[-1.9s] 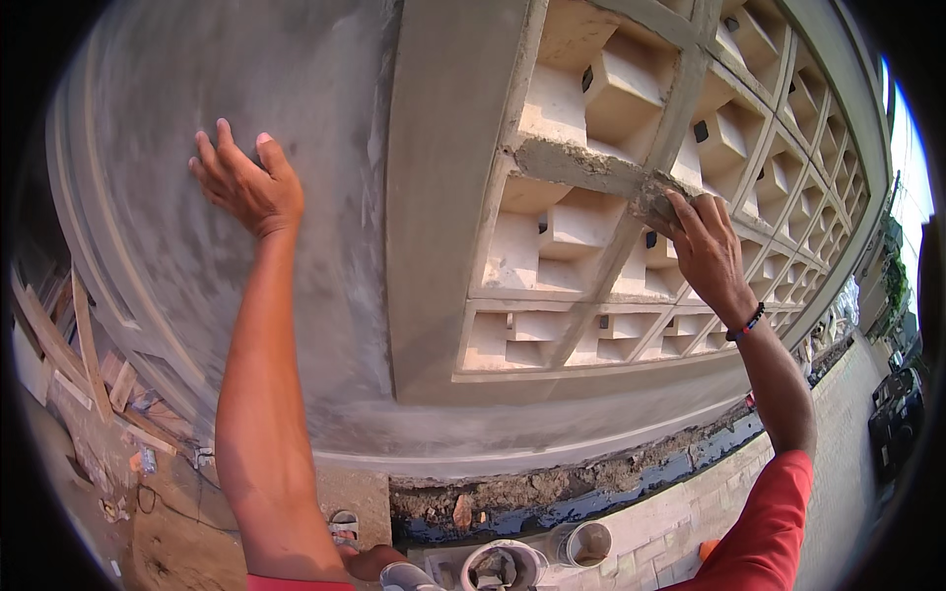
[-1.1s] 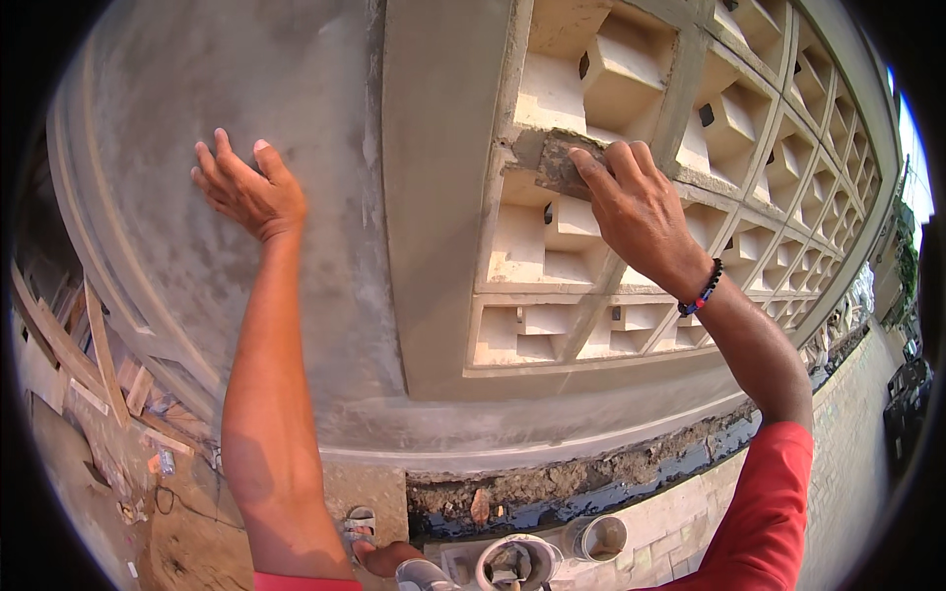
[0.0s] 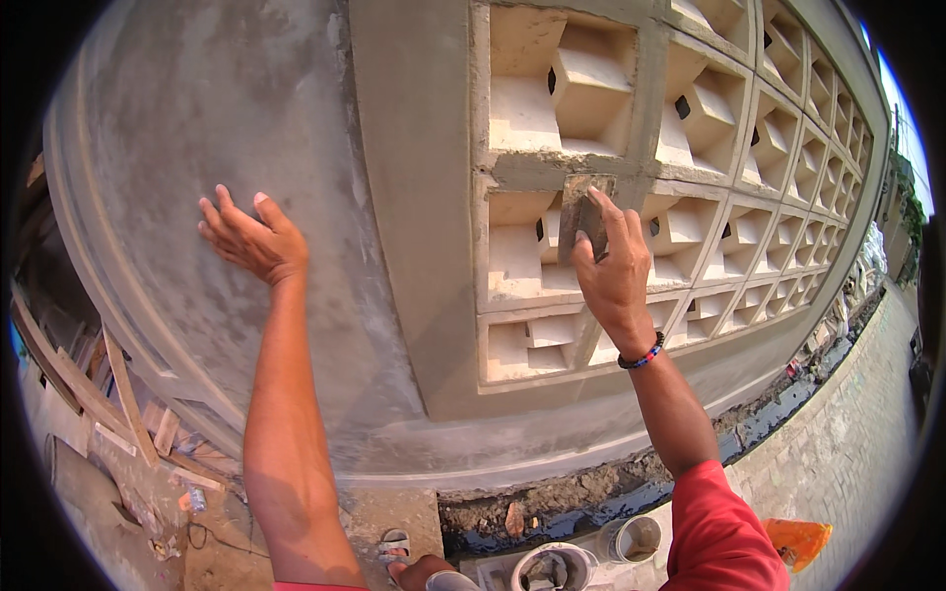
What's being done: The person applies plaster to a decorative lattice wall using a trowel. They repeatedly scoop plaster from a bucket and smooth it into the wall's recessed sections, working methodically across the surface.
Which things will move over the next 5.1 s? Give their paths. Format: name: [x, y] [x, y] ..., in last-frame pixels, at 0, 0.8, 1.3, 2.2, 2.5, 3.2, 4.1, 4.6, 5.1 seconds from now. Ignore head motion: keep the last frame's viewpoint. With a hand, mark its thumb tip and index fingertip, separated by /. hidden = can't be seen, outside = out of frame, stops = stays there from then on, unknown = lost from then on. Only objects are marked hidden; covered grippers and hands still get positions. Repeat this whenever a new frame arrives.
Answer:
small rectangular plastering trowel: [585, 219] [576, 196] [553, 210] [562, 241] [561, 231] [589, 205] [530, 223] [519, 232] [534, 211]
right hand: [588, 238]/[596, 186] [578, 211]/[587, 162] [556, 230]/[559, 181] [571, 253]/[570, 211] [570, 239]/[576, 197] [588, 215]/[605, 175] [532, 237]/[549, 194] [521, 248]/[529, 202] [535, 228]/[538, 179]

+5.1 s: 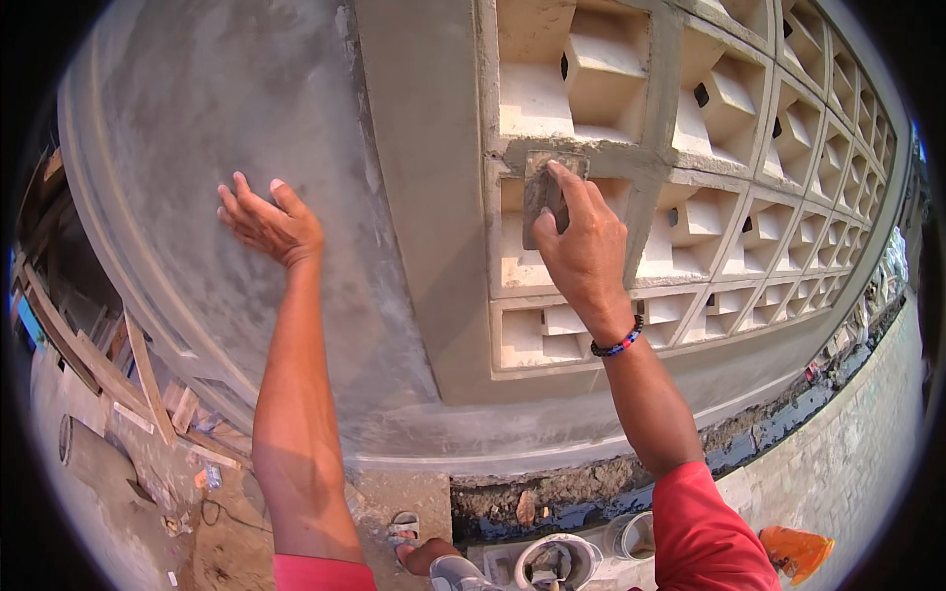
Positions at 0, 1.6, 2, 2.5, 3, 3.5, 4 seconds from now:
small rectangular plastering trowel: [550, 198] [643, 556] [630, 538] [648, 556] [687, 496] [599, 218] [532, 161]
right hand: [551, 215]/[554, 165] [640, 561]/[641, 558] [629, 537]/[630, 536] [652, 557]/[656, 548] [692, 502]/[697, 482] [625, 256]/[592, 216] [575, 183]/[529, 165]

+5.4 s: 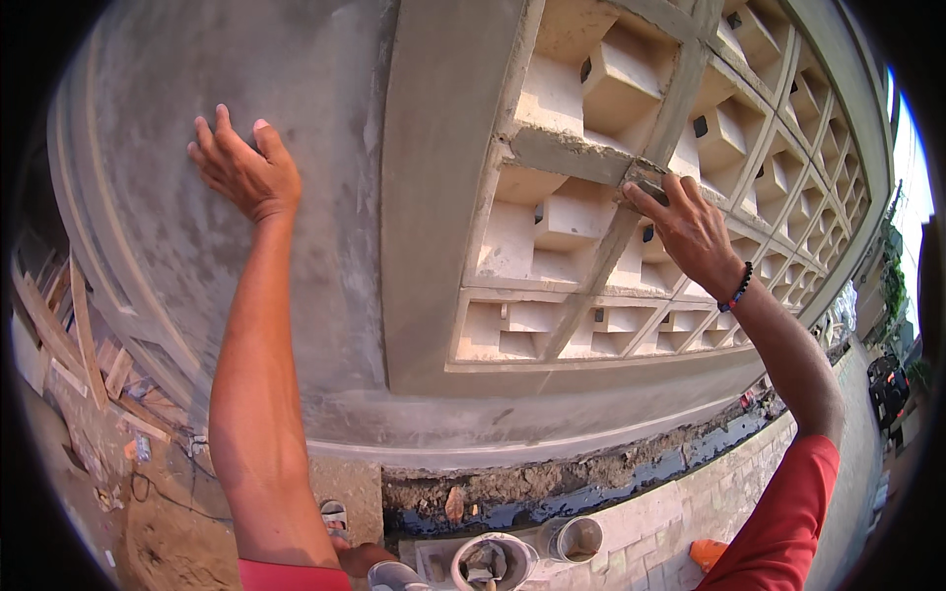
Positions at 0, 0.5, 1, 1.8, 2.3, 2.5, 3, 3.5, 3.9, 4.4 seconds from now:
small rectangular plastering trowel: [646, 188] [639, 176] [643, 180] [652, 182] [672, 203] [662, 201] [657, 215] [629, 191] [654, 213] [653, 186]
right hand: [660, 212]/[625, 183] [658, 203]/[624, 177] [661, 205]/[631, 182] [658, 206]/[625, 177] [678, 222]/[655, 192] [671, 226]/[658, 181] [647, 239]/[658, 192] [623, 223]/[641, 180] [648, 231]/[660, 186] [648, 208]/[658, 164]

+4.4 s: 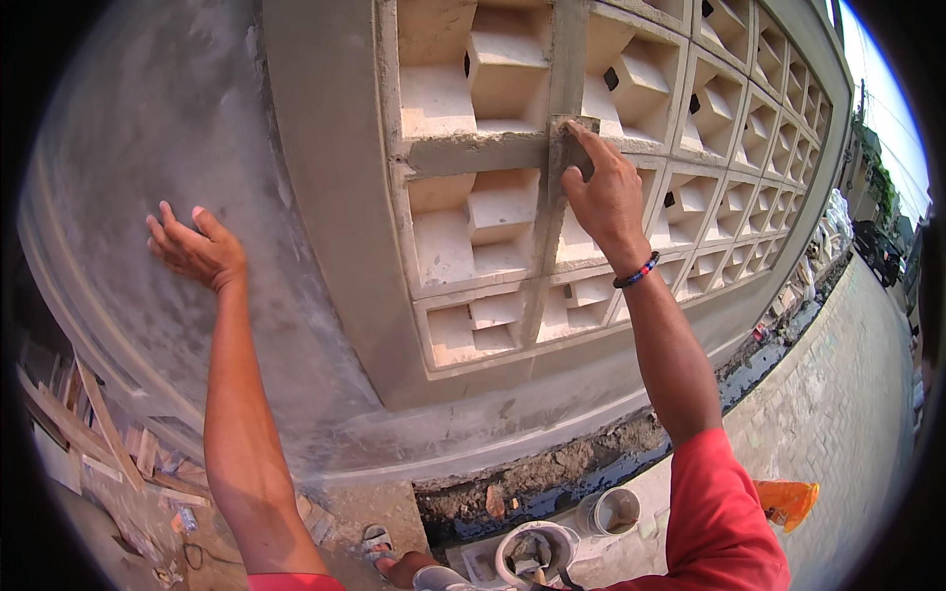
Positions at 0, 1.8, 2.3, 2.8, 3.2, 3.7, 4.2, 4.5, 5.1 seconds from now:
small rectangular plastering trowel: [573, 154] [559, 269] [538, 220] [538, 213] [546, 228] [538, 234] [552, 198] [593, 176] [589, 218]
right hand: [574, 177]/[572, 130] [574, 263]/[569, 227] [558, 209]/[546, 212] [554, 197]/[554, 194] [568, 212]/[562, 214] [555, 226]/[555, 212] [558, 221]/[540, 182] [592, 189]/[583, 147] [581, 236]/[581, 192]

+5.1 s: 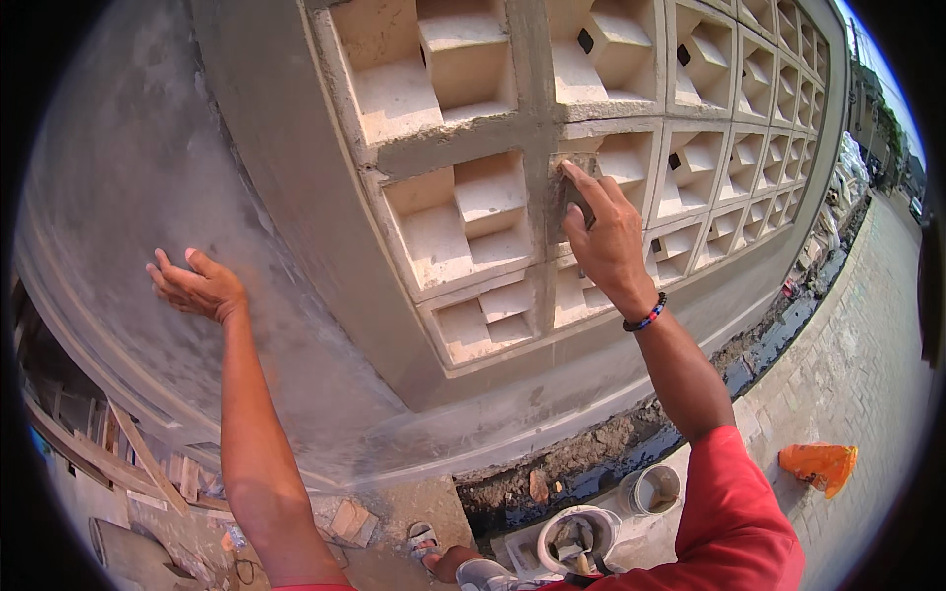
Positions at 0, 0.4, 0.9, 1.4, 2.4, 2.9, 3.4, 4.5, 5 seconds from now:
small rectangular plastering trowel: [573, 194] [531, 223] [523, 175] [519, 158] [533, 187] [541, 202] [651, 458] [700, 543] [694, 544]
left hand: [186, 251]/[154, 253] [168, 255]/[141, 258] [176, 260]/[144, 260] [179, 256]/[147, 257] [181, 256]/[148, 257] [180, 253]/[147, 256] [210, 272]/[175, 263] [466, 284]/[459, 231] [512, 503]/[500, 496]
right hand: [568, 215]/[560, 168] [538, 246]/[536, 203] [520, 187]/[533, 142] [506, 168]/[525, 126] [535, 206]/[530, 162] [547, 224]/[541, 182] [655, 465]/[652, 443] [704, 547]/[708, 530] [695, 548]/[700, 535]

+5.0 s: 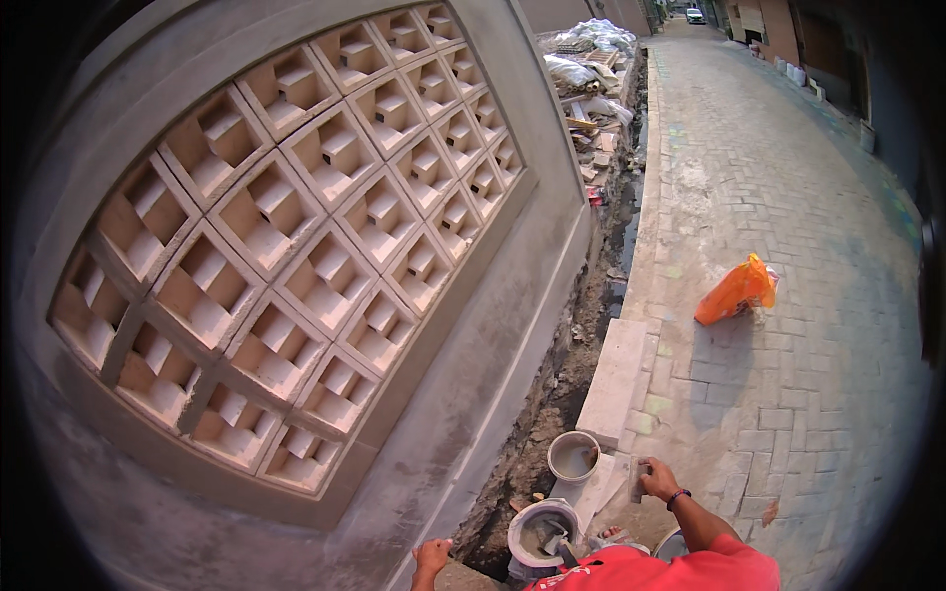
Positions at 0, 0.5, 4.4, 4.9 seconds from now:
small rectangular plastering trowel: [639, 479] [628, 474] [556, 559] [553, 549]
left hand: [449, 550]/[440, 550] outside unknown
right hand: [640, 481]/[639, 467] [619, 464]/[612, 455] [551, 554]/[554, 551] [559, 548]/[555, 546]

